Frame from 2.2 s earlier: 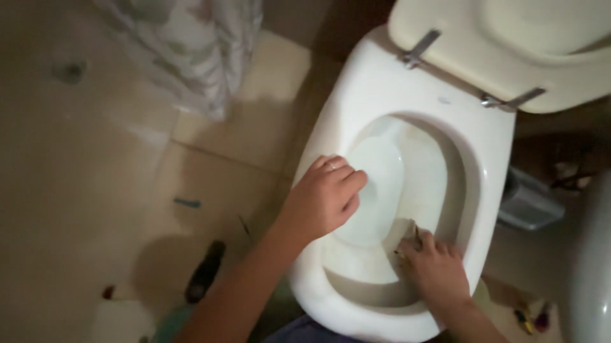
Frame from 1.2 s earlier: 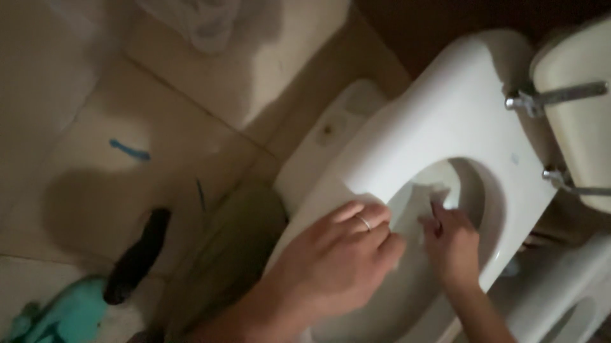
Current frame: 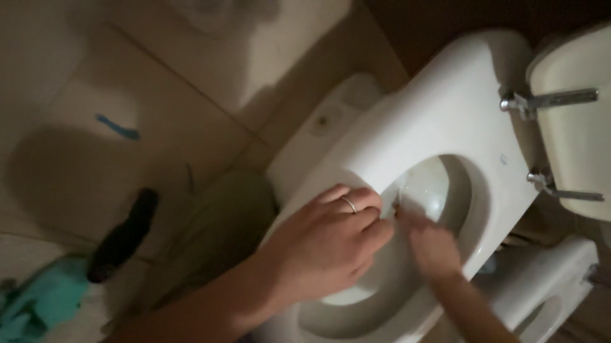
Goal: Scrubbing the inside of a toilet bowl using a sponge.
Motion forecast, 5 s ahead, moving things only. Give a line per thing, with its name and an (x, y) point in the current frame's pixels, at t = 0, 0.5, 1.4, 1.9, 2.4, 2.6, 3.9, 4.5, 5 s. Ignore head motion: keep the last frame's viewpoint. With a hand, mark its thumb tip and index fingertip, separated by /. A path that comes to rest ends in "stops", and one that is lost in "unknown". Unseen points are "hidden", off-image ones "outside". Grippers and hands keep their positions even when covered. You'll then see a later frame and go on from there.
small worn sponge: (399, 207) (381, 250) (348, 269) (335, 268) (338, 271) (383, 271) (353, 266) stops
left hand: (368, 249)/(371, 241) (373, 250)/(375, 240) (378, 242)/(387, 234) (379, 241)/(389, 235) (387, 251)/(394, 248) (388, 245)/(397, 243) (387, 254)/(395, 259) (387, 252)/(390, 253) (389, 252)/(393, 254)
right hand: (413, 233)/(400, 214) (386, 273)/(373, 255) (357, 306)/(343, 276) (361, 303)/(337, 270) (356, 295)/(335, 272) (391, 300)/(372, 274) (350, 277)/(346, 259) (345, 278)/(343, 268) (346, 278)/(344, 265)

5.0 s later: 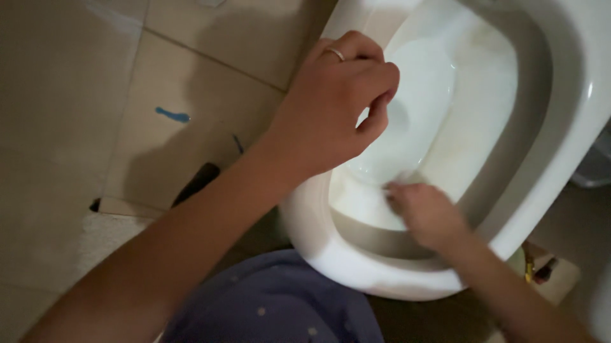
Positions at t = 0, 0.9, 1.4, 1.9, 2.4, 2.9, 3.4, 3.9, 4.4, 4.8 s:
small worn sponge: (396, 187) (354, 177) (388, 72) (420, 40) (428, 58) (484, 34) (466, 27) (492, 28) (491, 36) (470, 32)
left hand: (381, 105)/(381, 99) (385, 102)/(389, 97) (404, 104)/(413, 95) (415, 106)/(427, 97) (415, 103)/(427, 91) (409, 85)/(417, 78) (402, 75)/(411, 61) (398, 73)/(408, 59) (399, 74)/(411, 57) (402, 77)/(414, 58)
right hand: (390, 203)/(387, 193) (359, 197)/(348, 187) (375, 87)/(376, 68) (421, 42)/(419, 32) (421, 66)/(425, 52) (476, 77)/(497, 25) (440, 58)/(467, 18) (459, 46)/(494, 19) (459, 60)/(494, 29) (438, 52)/(447, 42)

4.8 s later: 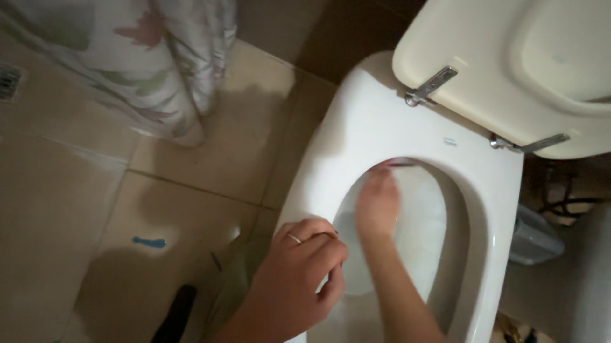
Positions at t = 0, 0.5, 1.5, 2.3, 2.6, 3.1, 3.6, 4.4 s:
small worn sponge: (396, 165) (407, 177) (418, 186) (395, 175) (400, 178) (392, 177) hidden hidden
left hand: (336, 269)/(340, 261) (332, 268)/(336, 263) (328, 276)/(331, 258) (327, 272)/(319, 268) (328, 269)/(324, 263) (334, 264)/(323, 265) (339, 287)/(330, 276) (335, 286)/(335, 283)
right hand: (375, 180)/(380, 171) (407, 201)/(403, 185) (418, 194)/(434, 174) (396, 187)/(388, 172) (397, 186)/(391, 178) (393, 190)/(390, 188) (390, 188)/(387, 183) (394, 186)/(387, 172)

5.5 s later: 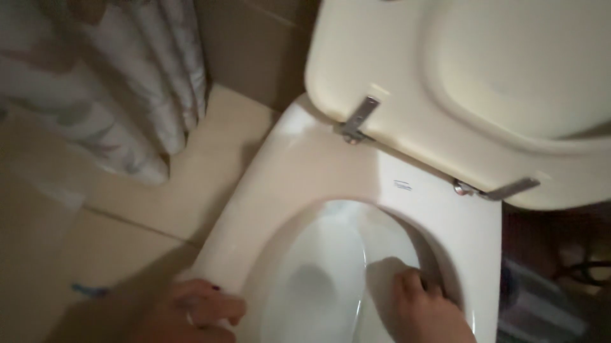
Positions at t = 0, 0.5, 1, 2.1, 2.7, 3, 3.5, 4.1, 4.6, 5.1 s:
small worn sponge: (409, 273) (426, 272) (423, 288) (390, 268) (387, 255) (379, 252) (375, 247) (373, 241) (391, 243) (395, 278)
right hand: outside/(392, 315) (429, 311)/(425, 292) (428, 320)/(425, 307) (389, 269)/(386, 262) (387, 263)/(388, 257) (381, 258)/(378, 250) (377, 250)/(376, 244) (373, 247)/(375, 239) (384, 249)/(388, 245) (392, 272)/(398, 263)

